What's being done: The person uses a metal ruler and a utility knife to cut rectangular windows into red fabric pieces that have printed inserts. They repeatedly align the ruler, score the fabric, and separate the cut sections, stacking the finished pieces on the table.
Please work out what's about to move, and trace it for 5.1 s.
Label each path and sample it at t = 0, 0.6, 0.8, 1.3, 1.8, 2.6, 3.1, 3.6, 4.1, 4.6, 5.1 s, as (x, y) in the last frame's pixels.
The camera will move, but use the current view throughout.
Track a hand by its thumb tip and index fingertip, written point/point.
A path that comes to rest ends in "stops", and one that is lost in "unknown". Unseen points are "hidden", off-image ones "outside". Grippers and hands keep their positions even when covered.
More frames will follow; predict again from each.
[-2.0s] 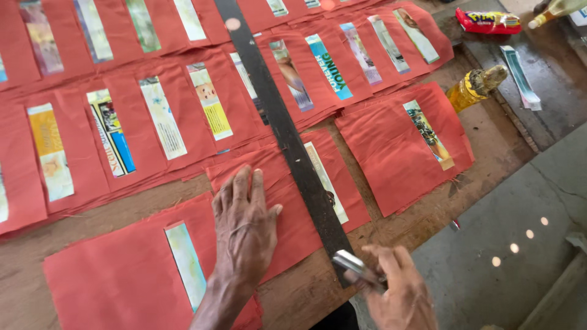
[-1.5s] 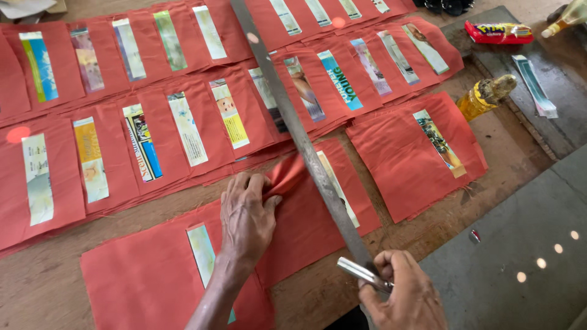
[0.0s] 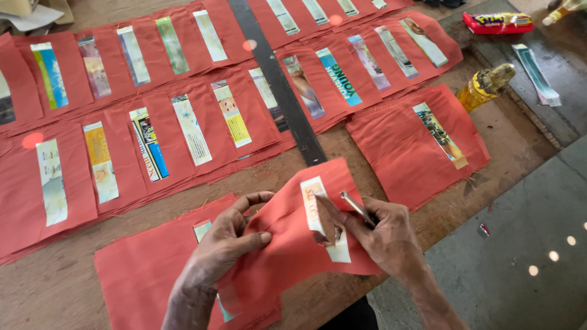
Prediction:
long dark metal ruler: (293, 115) (293, 115) (293, 115) (293, 115) (293, 115) (293, 115) (293, 115) (293, 115) (302, 135) (309, 130) (302, 131)
silver utility knife: (360, 210) (382, 208) (416, 223) (491, 137) (497, 148) (338, 247) (303, 251) (361, 254) (366, 263) (391, 246) (389, 243)
red fabric piece with 'success' strip: (298, 234) (313, 229) (343, 229) (417, 158) (420, 147) stops
red fabric piece with pale teal strip: (170, 273) (170, 273) (170, 273) (170, 273) (170, 273) (184, 283) (180, 284) (181, 248) (254, 233) (261, 228) (287, 227)
left hand: (273, 238)/(276, 197) (277, 242)/(278, 207) (301, 241)/(299, 215) (377, 135)/(366, 115) (391, 123)/(396, 97) (259, 307)/(243, 276) (240, 288)/(236, 280) (243, 250)/(236, 246) (267, 248)/(255, 221) (281, 258)/(267, 213) (296, 179)/(284, 146)
right hand: (341, 216)/(342, 213) (362, 220)/(361, 218) (397, 236)/(398, 227) (472, 148)/(482, 147) (484, 150)/(496, 156) (307, 250)/(292, 250) (277, 258)/(266, 262) (346, 256)/(361, 229) (356, 266)/(382, 244) (377, 249)/(389, 239) (373, 254)/(379, 247)

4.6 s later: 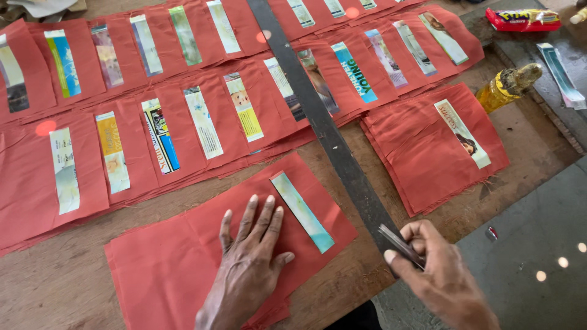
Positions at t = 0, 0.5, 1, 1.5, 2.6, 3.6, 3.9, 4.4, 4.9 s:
long dark metal ruler: (323, 126) (316, 127) (335, 120) (342, 119) (307, 150) (309, 147) stops
silver utility knife: (402, 248) (399, 245) (455, 235) (470, 233) (407, 295) (398, 293) (398, 292) (399, 290) (407, 288)
red fabric piece with pale teal strip: (271, 225) (296, 224) (296, 224) (308, 205) (313, 201) stops
left hand: (289, 255)/(276, 209) (307, 176)/(296, 142) (296, 156)/(289, 123) (323, 216)/(304, 173) (303, 194)/(296, 153) (324, 206)/(308, 165) (331, 213)/(308, 163) (334, 220)/(307, 163) (337, 218)/(309, 163)
right hand: (387, 250)/(400, 240) (382, 255)/(389, 248) (439, 237)/(421, 224) (456, 232)/(436, 223) (379, 299)/(381, 289) (376, 296)/(381, 295) (375, 297)/(380, 296) (375, 295)/(381, 299) (392, 292)/(385, 289)

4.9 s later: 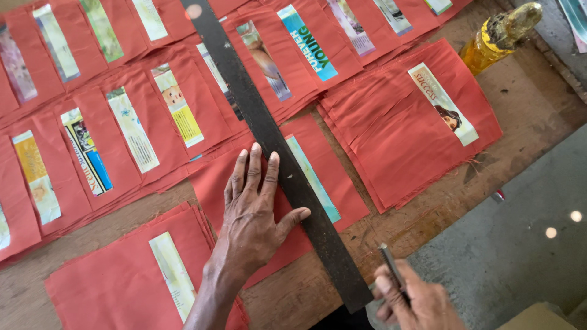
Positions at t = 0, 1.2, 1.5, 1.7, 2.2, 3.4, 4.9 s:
long dark metal ruler: (266, 133) (273, 126) (276, 123) (275, 122) (277, 121) (287, 124) (283, 127)
silver utility knife: (395, 273) (367, 152) (360, 151) (357, 150) (356, 144) (365, 154) (395, 260)
red fabric piece with pale teal strip: (280, 197) (282, 195) (285, 194) (286, 194) (289, 192) (297, 190) (293, 193)
left hand: (308, 212)/(270, 154) (331, 220)/(293, 148) (333, 219)/(295, 148) (332, 219)/(296, 148) (337, 219)/(300, 150) (336, 209)/(311, 153) (252, 195)/(241, 194)
right hand: (379, 279)/(373, 275) (328, 141)/(324, 135) (322, 144)/(318, 137) (318, 144)/(315, 137) (318, 142)/(316, 138) (326, 156)/(329, 155) (389, 287)/(389, 271)

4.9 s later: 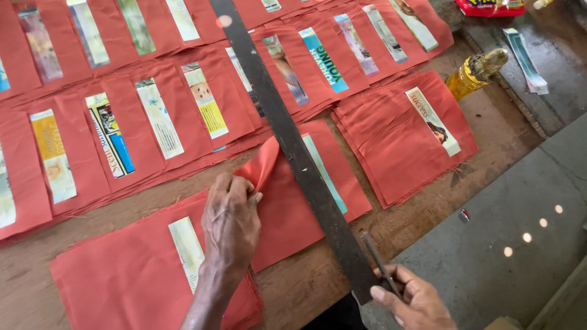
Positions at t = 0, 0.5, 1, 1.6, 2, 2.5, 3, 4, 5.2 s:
long dark metal ruler: (287, 136) (294, 129) (289, 121) (289, 121) (289, 121) (289, 121) (289, 121) (289, 121) (296, 147)
silver utility knife: (382, 266) (397, 258) (385, 211) (382, 185) (474, 178) (503, 104) (486, 175) (276, 246) (444, 281)
red fabric piece with pale teal strip: (298, 194) (278, 239) (278, 241) (292, 233) (355, 206) (404, 144) (407, 134) stops
red fabric piece with pale yellow strip: (151, 270) (151, 270) (151, 270) (151, 270) (151, 270) (151, 270) (151, 270) (162, 291) (249, 212)
left hand: (259, 194)/(250, 192) (246, 230)/(221, 206) (264, 225)/(268, 199) (261, 233)/(273, 189) (303, 203)/(298, 176) (367, 116)/(358, 90) (334, 200)/(339, 179) (144, 283)/(148, 276) (281, 245)/(271, 202)
right hand: (377, 290)/(376, 277) (390, 274)/(390, 262) (349, 245)/(366, 231) (346, 233)/(368, 215) (416, 200)/(441, 205) (456, 119)/(483, 125) (433, 191)/(436, 202) (262, 263)/(252, 269) (399, 296)/(387, 276)

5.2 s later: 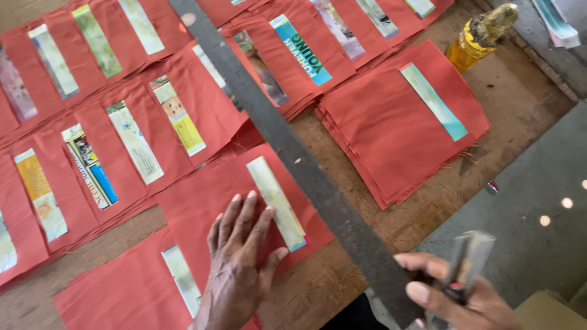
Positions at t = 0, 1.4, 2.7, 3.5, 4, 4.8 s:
long dark metal ruler: (286, 147) (306, 111) (308, 107) (306, 111) (289, 120) (268, 140)
silver utility knife: (464, 271) (497, 224) (511, 224) (498, 214) (462, 232) (403, 270)
red fabric piece with pale yellow strip: (246, 220) (266, 218) (266, 218) (266, 218) (266, 216) (281, 203)
left hand: (282, 251)/(266, 208) (263, 151)/(238, 108) (235, 97)/(206, 54) (266, 103)/(259, 114) (272, 217)/(253, 174) (275, 195)/(254, 152)
right hand: (415, 291)/(402, 268) (444, 231)/(424, 214) (453, 233)/(428, 213) (444, 225)/(418, 205) (411, 245)/(392, 222) (358, 278)/(357, 256)

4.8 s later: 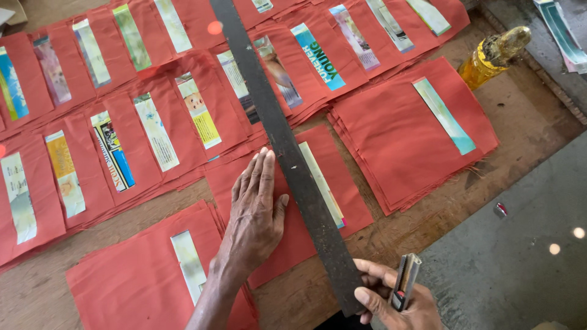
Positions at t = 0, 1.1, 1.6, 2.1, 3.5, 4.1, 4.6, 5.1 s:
long dark metal ruler: (283, 142) (284, 146) (285, 146) (284, 144) (287, 132) (291, 132) (294, 132) (299, 132)
silver utility knife: (405, 282) (395, 289) (399, 289) (395, 284) (369, 167) (364, 161) (362, 160) (367, 145)
red fabric piece with pale yellow strip: (289, 204) (285, 202) (286, 203) (286, 203) (293, 199) (300, 198) (303, 198) (308, 197)
left hand: (284, 195)/(268, 152) (284, 196)/(281, 161) (307, 213)/(281, 161) (307, 212)/(281, 162) (330, 220)/(305, 156) (336, 219)/(309, 156) (338, 220)/(311, 156) (344, 217)/(319, 156)
right hand: (359, 285)/(359, 264) (358, 284)/(358, 262) (359, 284)/(360, 267) (358, 282)/(361, 270) (329, 155)/(328, 149) (324, 151)/(324, 145) (322, 151)/(322, 147) (326, 145)/(330, 146)

